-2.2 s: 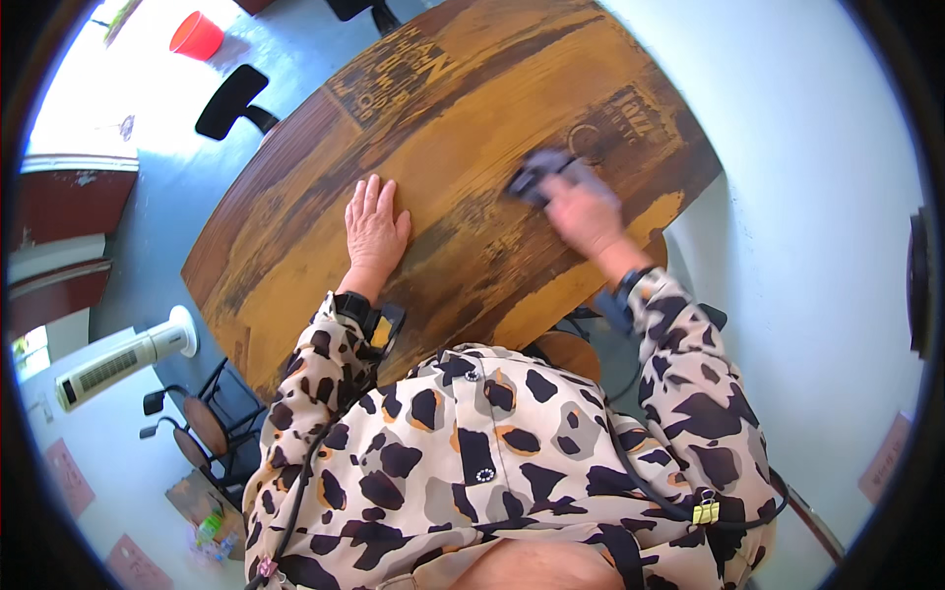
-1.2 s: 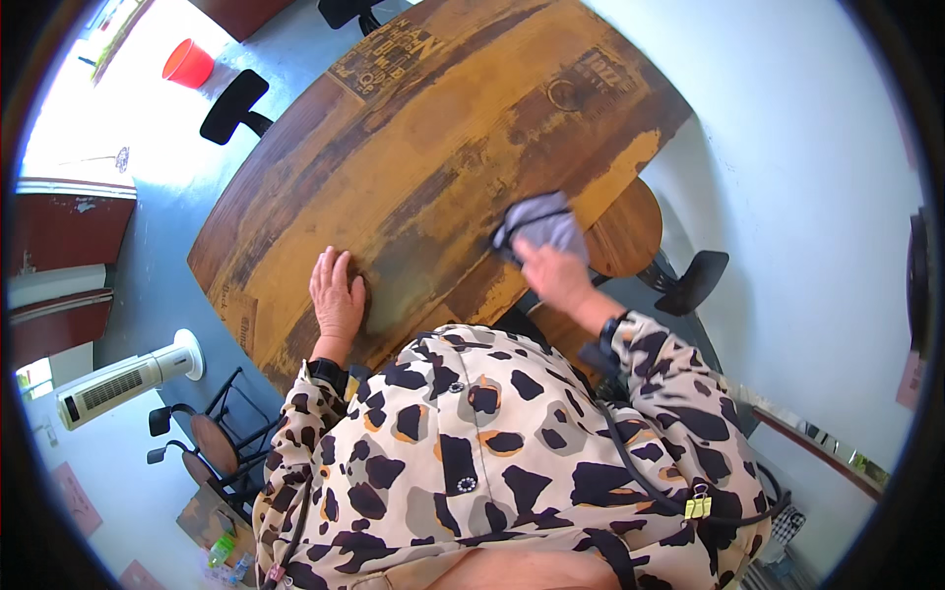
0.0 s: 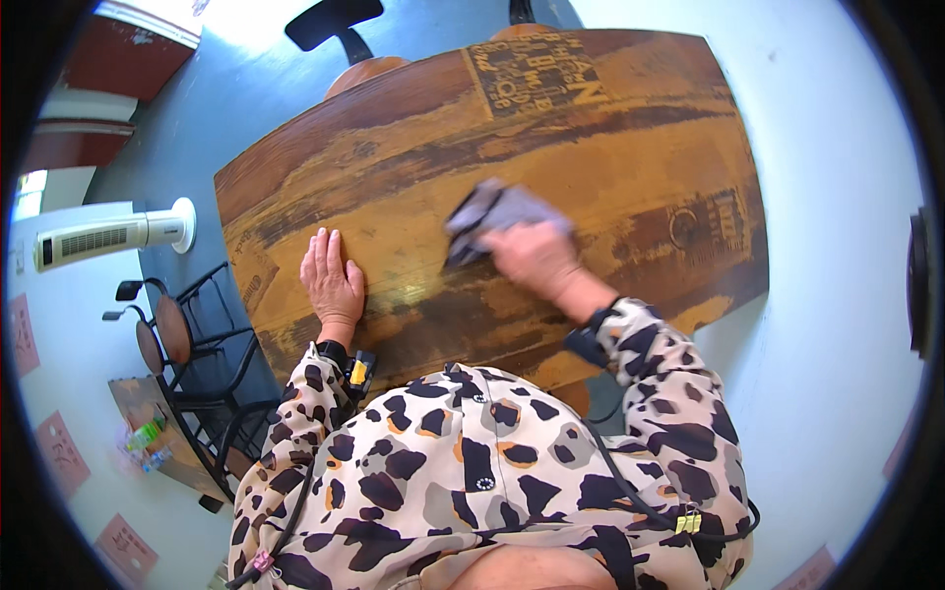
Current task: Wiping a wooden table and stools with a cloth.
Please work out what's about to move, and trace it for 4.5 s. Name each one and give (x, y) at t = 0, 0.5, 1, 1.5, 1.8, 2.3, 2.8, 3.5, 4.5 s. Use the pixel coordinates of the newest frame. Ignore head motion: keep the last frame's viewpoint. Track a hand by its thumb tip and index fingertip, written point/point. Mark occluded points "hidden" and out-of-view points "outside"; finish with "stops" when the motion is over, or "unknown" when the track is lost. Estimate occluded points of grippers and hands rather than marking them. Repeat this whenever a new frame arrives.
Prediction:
gray cloth with black trim: (502, 220) (487, 80) (645, 55) (499, 172) (613, 200) (653, 297) (525, 254) (453, 131) (281, 178)
left hand: (349, 257)/(333, 226) (354, 263)/(340, 230) (355, 263)/(340, 229) (358, 257)/(341, 224) (360, 241)/(345, 211) (296, 302)/(268, 290) (281, 307)/(294, 305) (264, 292)/(284, 300) (277, 288)/(293, 300)
right hand: (510, 232)/(501, 222) (462, 104)/(462, 100) (602, 49)/(606, 43) (509, 201)/(499, 183) (586, 218)/(591, 200) (621, 296)/(634, 278) (512, 277)/(510, 251) (446, 154)/(444, 135) (297, 198)/(281, 192)

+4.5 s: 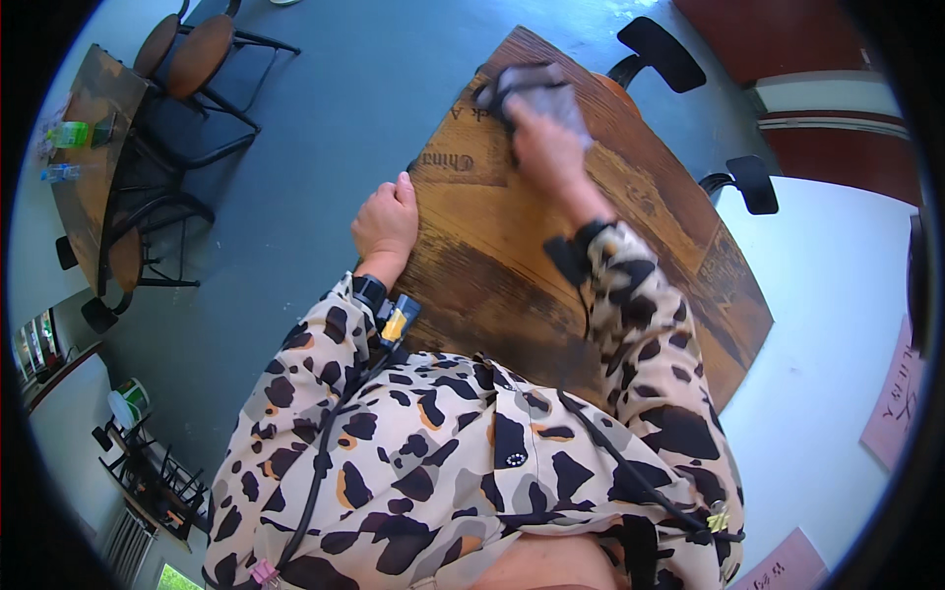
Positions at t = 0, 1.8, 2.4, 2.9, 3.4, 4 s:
gray cloth with black trim: (534, 100) (654, 306) (432, 209) (657, 334) (641, 355) (436, 273)
left hand: (405, 173)/(397, 195) (384, 170)/(383, 178) (364, 231)/(371, 237) (392, 223)/(390, 230) (401, 213)/(403, 221) (388, 233)/(417, 246)
right hand: (526, 132)/(517, 107) (639, 317)/(646, 299) (443, 249)/(422, 235) (634, 332)/(646, 322) (630, 347)/(642, 339) (445, 320)/(424, 310)

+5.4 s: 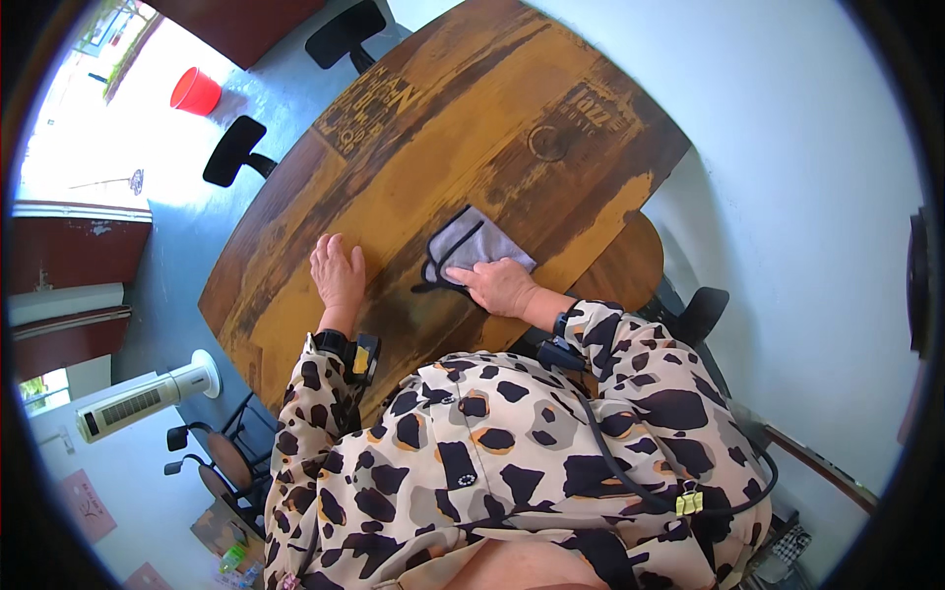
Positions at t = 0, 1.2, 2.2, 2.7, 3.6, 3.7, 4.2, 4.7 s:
gray cloth with black trim: (472, 248) (568, 25) (550, 136) (415, 213) (430, 187) (430, 185) (347, 278) (249, 372)
left hand: (354, 246)/(337, 233) (347, 255)/(322, 232) (350, 244)/(326, 225) (350, 247)/(324, 228) (349, 236)/(322, 220) (353, 240)/(327, 223) (341, 317)/(319, 281) (216, 391)/(213, 374)
right hand: (479, 267)/(466, 263) (556, 34)/(563, 30) (626, 107)/(624, 107) (412, 226)/(396, 203) (430, 232)/(407, 206) (430, 242)/(408, 222) (320, 262)/(314, 266) (223, 368)/(221, 357)

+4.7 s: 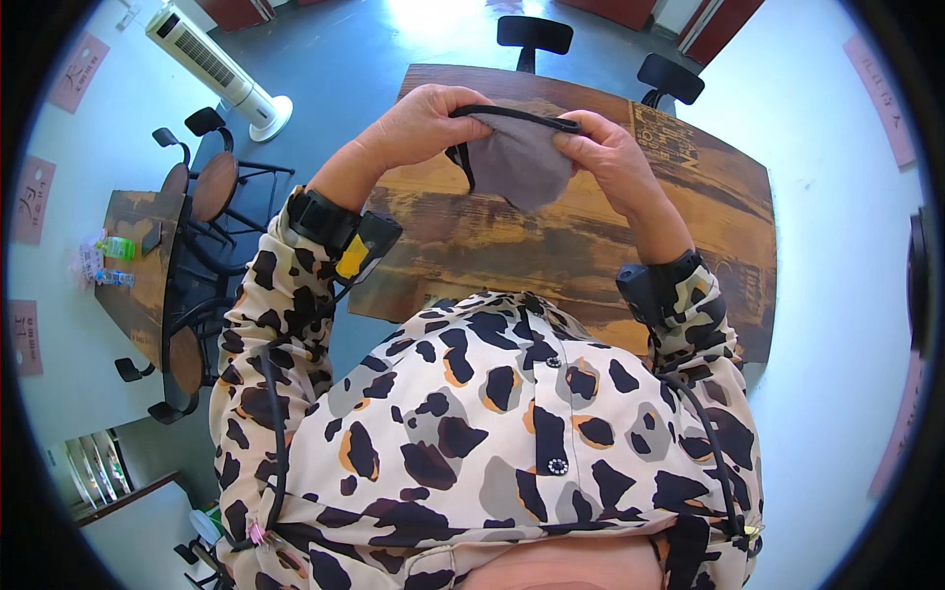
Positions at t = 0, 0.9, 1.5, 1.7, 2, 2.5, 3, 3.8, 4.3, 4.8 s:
gray cloth with black trim: (518, 155) (504, 169) (486, 198) (509, 212) (692, 225) (497, 148) (721, 256) (680, 287) (740, 255) (737, 179)
left hand: (487, 123)/(495, 112) (485, 136)/(487, 126) (431, 219)/(431, 192) (428, 213)/(425, 187) (415, 182)/(400, 159) (410, 183)/(387, 163) (406, 179)/(385, 161) (552, 163)/(544, 135) (620, 185)/(624, 156) (622, 194)/(627, 164)
right hand: (559, 130)/(549, 122) (550, 143)/(545, 137) (478, 217)/(477, 185) (519, 227)/(514, 199) (677, 228)/(696, 215) (503, 160)/(506, 134) (705, 255)/(724, 244) (669, 298)/(691, 286) (725, 249)/(742, 244) (736, 178)/(744, 172)

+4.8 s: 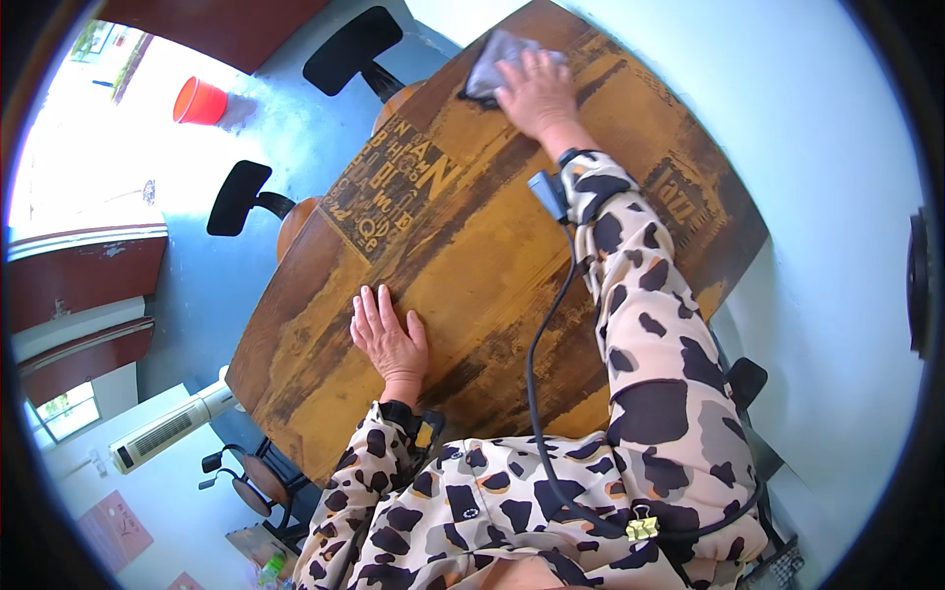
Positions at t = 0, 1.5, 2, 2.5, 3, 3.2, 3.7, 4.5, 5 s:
gray cloth with black trim: (509, 69) (448, 346) (353, 313) (418, 432) (488, 430) (609, 325) (338, 286) (389, 473) (354, 271)
left hand: (408, 311)/(380, 285) (362, 486)/(338, 493) (375, 497)/(379, 496) (377, 497)/(384, 493) (376, 494)/(375, 490) (376, 498)/(377, 493) (379, 499)/(386, 496) (385, 488)/(394, 478) (391, 501)/(391, 487)
right hand: (500, 85)/(504, 58) (469, 354)/(448, 342) (360, 333)/(350, 310) (441, 440)/(423, 436) (508, 437)/(491, 426) (603, 341)/(609, 319) (352, 311)/(335, 287) (410, 478)/(386, 475) (348, 287)/(338, 261)

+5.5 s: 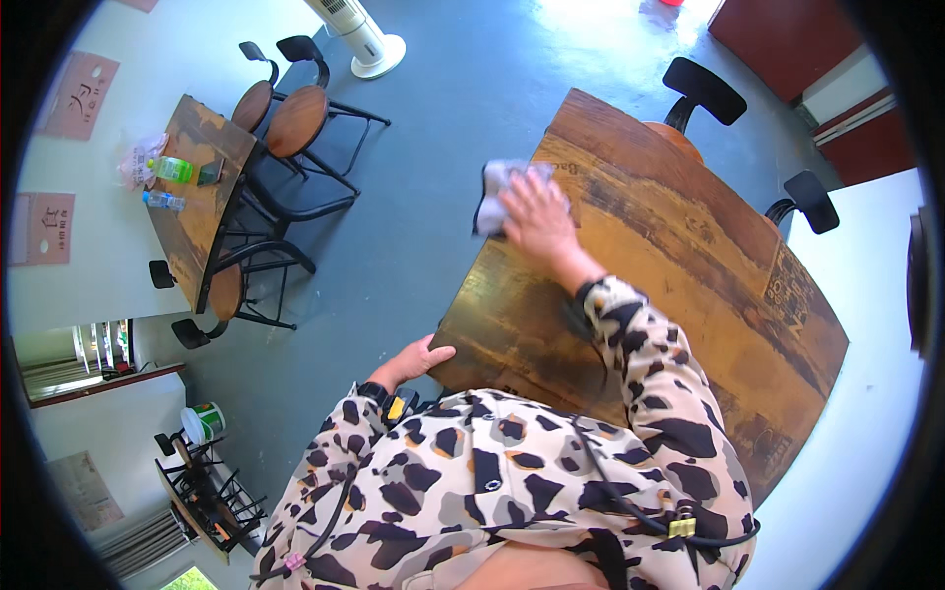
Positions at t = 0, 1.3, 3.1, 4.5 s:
gray cloth with black trim: (512, 198) (508, 320) (473, 385) (571, 490)
left hand: (452, 345)/(452, 335) (371, 380)/(373, 376) (521, 347)/(533, 340) (635, 438)/(667, 429)
right hand: (508, 219)/(507, 188) (499, 343)/(505, 324) (479, 399)/(487, 387) (561, 489)/(565, 488)

